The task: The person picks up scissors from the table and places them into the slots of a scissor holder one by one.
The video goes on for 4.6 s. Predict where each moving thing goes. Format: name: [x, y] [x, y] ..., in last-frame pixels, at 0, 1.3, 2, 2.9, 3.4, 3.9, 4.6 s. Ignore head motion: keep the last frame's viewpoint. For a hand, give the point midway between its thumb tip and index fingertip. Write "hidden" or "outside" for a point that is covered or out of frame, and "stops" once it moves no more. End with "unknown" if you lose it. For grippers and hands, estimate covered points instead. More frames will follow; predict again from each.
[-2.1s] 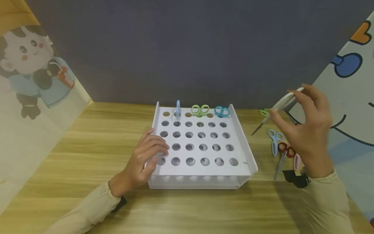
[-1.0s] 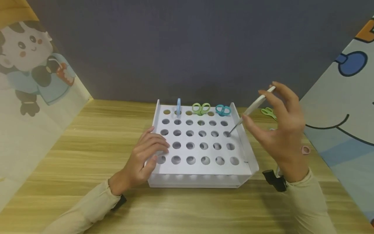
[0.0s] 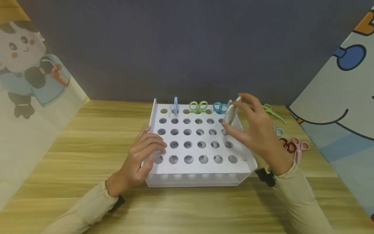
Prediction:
light blue scissors: [278, 133] [278, 133] [274, 141] [265, 141] [262, 140] [263, 128] [266, 120]
right hand: [231, 115] [266, 101] [275, 126] [267, 131] [265, 130] [271, 120] [270, 111]

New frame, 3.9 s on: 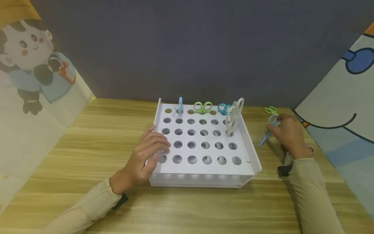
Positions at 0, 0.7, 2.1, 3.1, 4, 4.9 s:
light blue scissors: [268, 130] [271, 122] [272, 111] [266, 104] [207, 121] [204, 129]
right hand: [277, 122] [276, 113] [275, 100] [277, 89] [204, 120] [202, 130]

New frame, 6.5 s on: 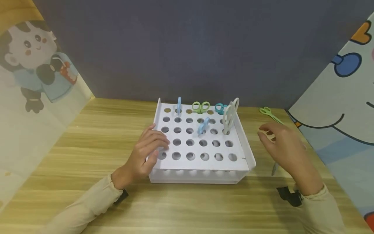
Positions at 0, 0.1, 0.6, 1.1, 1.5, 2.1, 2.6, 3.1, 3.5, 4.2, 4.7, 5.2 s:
red-handled scissors: [275, 166] [275, 166] [275, 166] [277, 154] [276, 156] [273, 158] [275, 166] [275, 162] [275, 148] [271, 155] [264, 153] [267, 140]
right hand: [262, 131] [267, 133] [278, 142] [279, 152] [278, 155] [276, 154] [277, 159] [279, 152] [284, 137] [268, 145] [263, 142] [267, 127]

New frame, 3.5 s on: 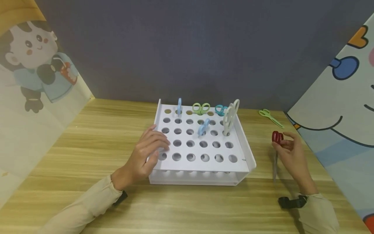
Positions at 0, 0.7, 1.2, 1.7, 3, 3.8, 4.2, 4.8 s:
red-handled scissors: [276, 148] [271, 154] [265, 154] [268, 140] [275, 123] [280, 107] [234, 109] [187, 110]
right hand: [283, 138] [268, 146] [263, 143] [267, 129] [282, 114] [291, 95] unknown

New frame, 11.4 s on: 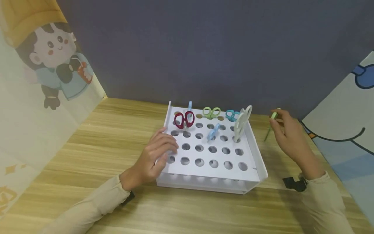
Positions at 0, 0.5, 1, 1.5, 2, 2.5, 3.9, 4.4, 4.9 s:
lime green scissors: [271, 124] [272, 125] [277, 122] [267, 130] [259, 146] [247, 157] [246, 161] stops
right hand: [275, 116] [279, 118] [283, 118] [275, 126] [266, 146] [248, 160] [275, 154] [300, 142] [307, 129]

